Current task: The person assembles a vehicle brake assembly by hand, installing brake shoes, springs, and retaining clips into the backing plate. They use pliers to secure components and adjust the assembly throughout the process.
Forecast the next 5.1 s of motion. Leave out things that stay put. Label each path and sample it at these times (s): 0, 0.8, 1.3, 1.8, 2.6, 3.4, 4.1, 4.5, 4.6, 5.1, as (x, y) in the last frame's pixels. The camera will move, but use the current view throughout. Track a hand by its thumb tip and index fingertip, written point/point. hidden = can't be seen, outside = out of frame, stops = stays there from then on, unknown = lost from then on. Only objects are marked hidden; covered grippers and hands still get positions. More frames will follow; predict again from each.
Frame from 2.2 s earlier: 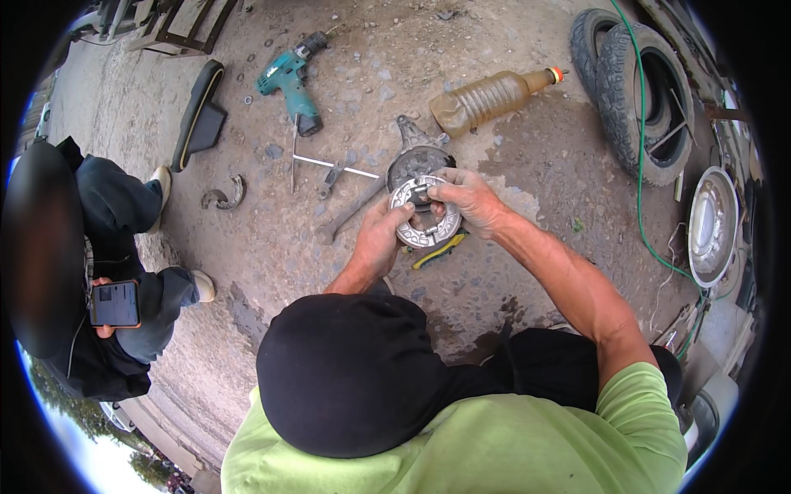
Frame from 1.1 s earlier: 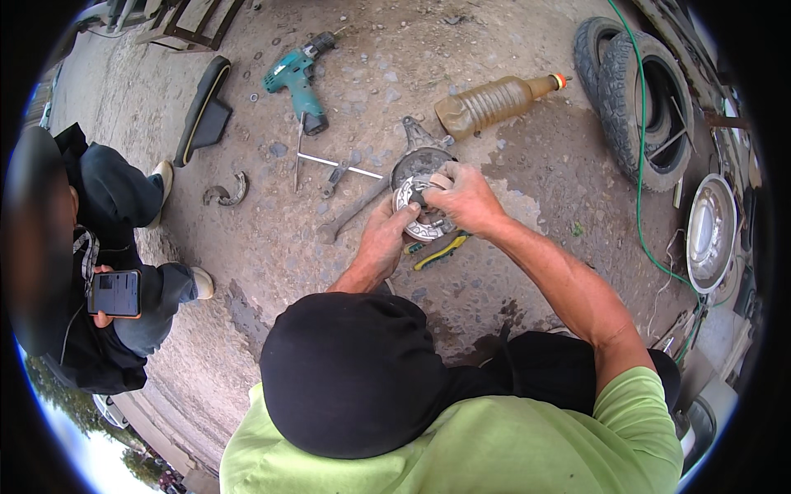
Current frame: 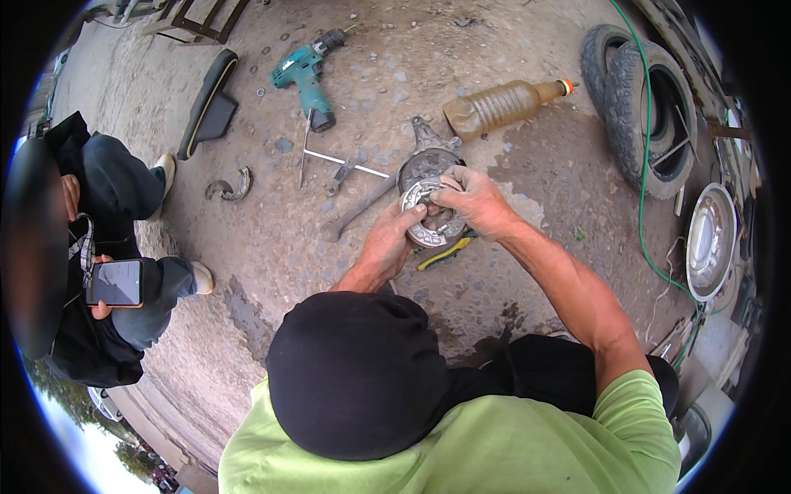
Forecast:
silver ring of paired brake shoes with springs: (433, 211) (431, 204) (436, 209) (423, 181) (430, 191) (434, 192) (442, 201) (446, 214) (447, 214) (441, 206)
left hand: (419, 206)/(428, 197) (423, 195)/(420, 191) (424, 212)/(416, 200) (416, 190)/(402, 183) (432, 207)/(406, 204) (430, 211)/(410, 204) (436, 222)/(423, 204) (435, 228)/(425, 213) (435, 225)/(426, 211) (429, 212)/(420, 196)
right hand: (431, 194)/(434, 194) (436, 190)/(439, 185) (438, 198)/(449, 192) (424, 172)/(426, 152) (449, 194)/(428, 165) (463, 198)/(466, 181) (456, 196)/(445, 183) (451, 195)/(442, 182) (449, 194)/(443, 180) (445, 189)/(444, 171)

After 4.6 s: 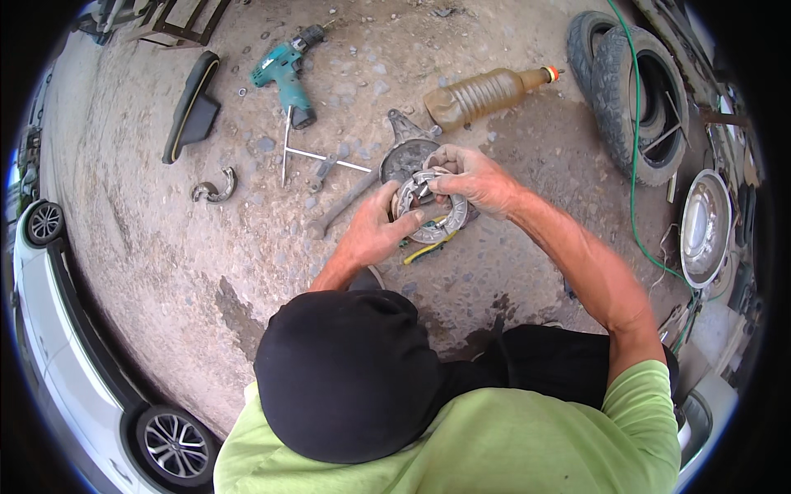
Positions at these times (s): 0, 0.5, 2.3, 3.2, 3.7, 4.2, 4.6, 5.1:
silver ring of paired brake shoes with springs: (430, 206) (424, 198) (440, 198) (432, 189) (432, 183) (428, 180) (431, 186) (437, 190)
left hand: (418, 218)/(409, 205) (411, 206)/(402, 189) (431, 201)/(426, 187) (420, 191)/(415, 178) (424, 187)/(418, 178) (424, 187)/(410, 184) (426, 192)/(412, 187) (426, 195)/(410, 192)
right hand: (431, 186)/(425, 172) (426, 181)/(425, 163) (437, 178)/(438, 161) (431, 177)/(437, 151) (436, 175)/(446, 153) (431, 177)/(446, 158) (434, 182)/(449, 162) (437, 188)/(450, 172)

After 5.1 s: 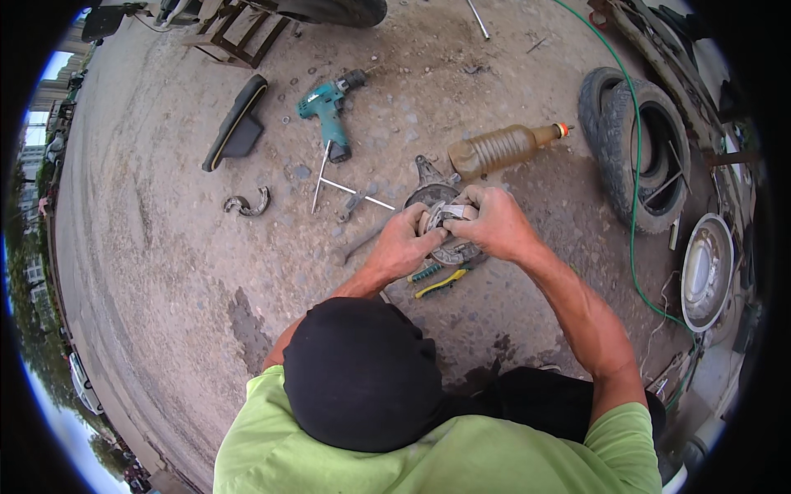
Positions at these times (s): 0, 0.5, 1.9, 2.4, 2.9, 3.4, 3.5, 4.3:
left hand: (442, 233)/(428, 230) (440, 236)/(434, 226) (434, 228)/(435, 218) (440, 235)/(438, 224) (442, 233)/(439, 221) (447, 231)/(448, 219) (450, 232)/(451, 217) (455, 229)/(455, 210)
right hand: (452, 227)/(465, 214) (449, 230)/(464, 219) (454, 214)/(448, 207) (453, 213)/(447, 217) (451, 205)/(448, 209) (451, 194)/(455, 192) stops

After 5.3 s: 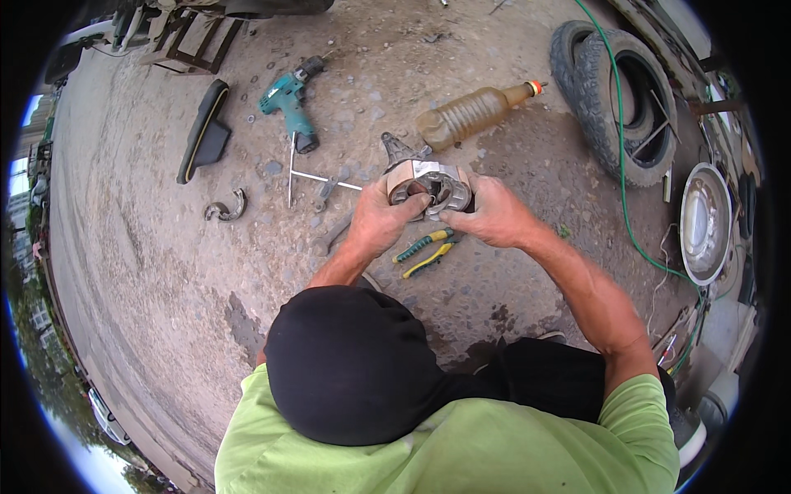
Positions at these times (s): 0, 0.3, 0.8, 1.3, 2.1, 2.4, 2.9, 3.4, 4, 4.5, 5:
silver ring of paired brake shoes with springs: (429, 188) (432, 189) (426, 186) (427, 200) (428, 210) (440, 232) (435, 216) (434, 216) (433, 216) (435, 215) (426, 193)
left hand: (424, 199)/(423, 189) (427, 198)/(425, 185) (419, 191)/(414, 176) (425, 186)/(410, 177) (431, 195)/(416, 184) (440, 218)/(429, 208) (437, 209)/(421, 192) (438, 206)/(420, 192) (437, 206)/(420, 192) (432, 211)/(420, 196) (416, 194)/(420, 184)
right hand: (446, 216)/(450, 194) (448, 210)/(455, 193) (447, 199)/(459, 181) (459, 196)/(454, 174) (452, 203)/(454, 179) (450, 215)/(450, 196) (457, 205)/(464, 186) (454, 203)/(461, 190) (456, 202)/(462, 191) (454, 204)/(460, 188) (441, 207)/(430, 194)

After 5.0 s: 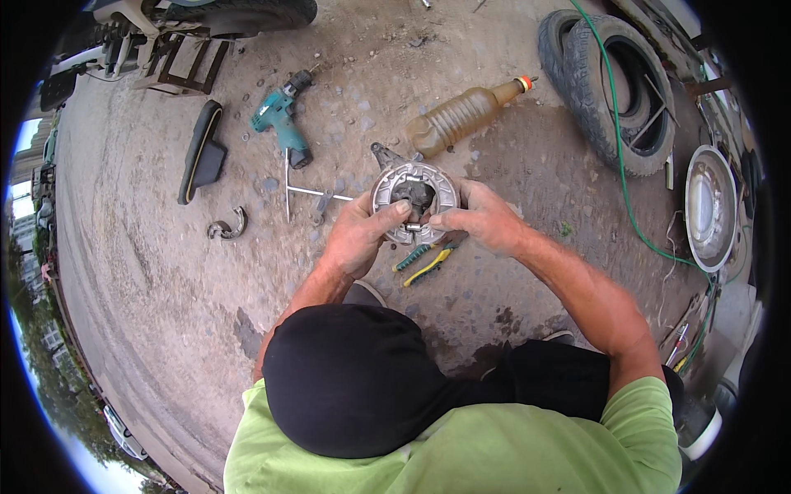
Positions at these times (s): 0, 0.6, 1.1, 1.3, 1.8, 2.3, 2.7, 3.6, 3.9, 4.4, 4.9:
silver ring of paired brake shoes with springs: (415, 203) (407, 202) (392, 209) (393, 210) (406, 214) (400, 213) (417, 201) (446, 163) (449, 174) (444, 191) (443, 188)
left hand: (405, 204)/(410, 193) (382, 187)/(397, 179) (364, 194)/(377, 204) (372, 192)/(383, 197) (389, 200)/(400, 180) (384, 198)/(394, 177) (388, 175)/(409, 173) (438, 152)/(438, 148) (439, 156)/(435, 147) (435, 158)/(440, 156) (431, 155)/(426, 149)
right hand: (430, 216)/(421, 202) (423, 194)/(419, 191) (415, 197)/(400, 193) (416, 200)/(403, 196) (417, 194)/(417, 185) (419, 182)/(412, 173) (430, 167)/(427, 184) (455, 133)/(449, 149) (448, 137)/(450, 154) (446, 140)/(439, 171) (451, 140)/(439, 170)

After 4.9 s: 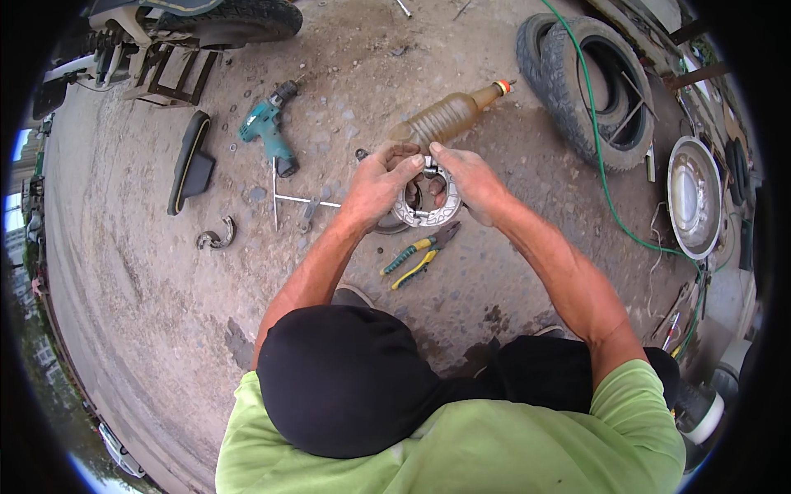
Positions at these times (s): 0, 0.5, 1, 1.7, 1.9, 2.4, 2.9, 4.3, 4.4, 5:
silver ring of paired brake shoes with springs: (426, 190) (434, 170) (439, 160) (436, 159) (438, 156) (423, 169) (420, 177) (414, 187) stops
pliers with yellow and green handles: (424, 251) (425, 249) (398, 231) (394, 212) (377, 207) (394, 197) (395, 199) (396, 208) stops
left hand: (414, 158)/(409, 153) (409, 288)/(411, 261) (399, 262)/(402, 253) (401, 249)/(394, 248) (385, 249)/(384, 241) (386, 241)/(387, 231) (390, 242)/(392, 235) (397, 253)/(400, 242) (398, 253)/(400, 241) (396, 257)/(395, 249)
right hand: (433, 143)/(422, 173) (450, 130)/(440, 150) (452, 130)/(445, 145) (452, 141)/(443, 149) (452, 142)/(446, 149) (437, 154)/(437, 157) (435, 164)/(431, 177) (428, 175)/(423, 184) stops

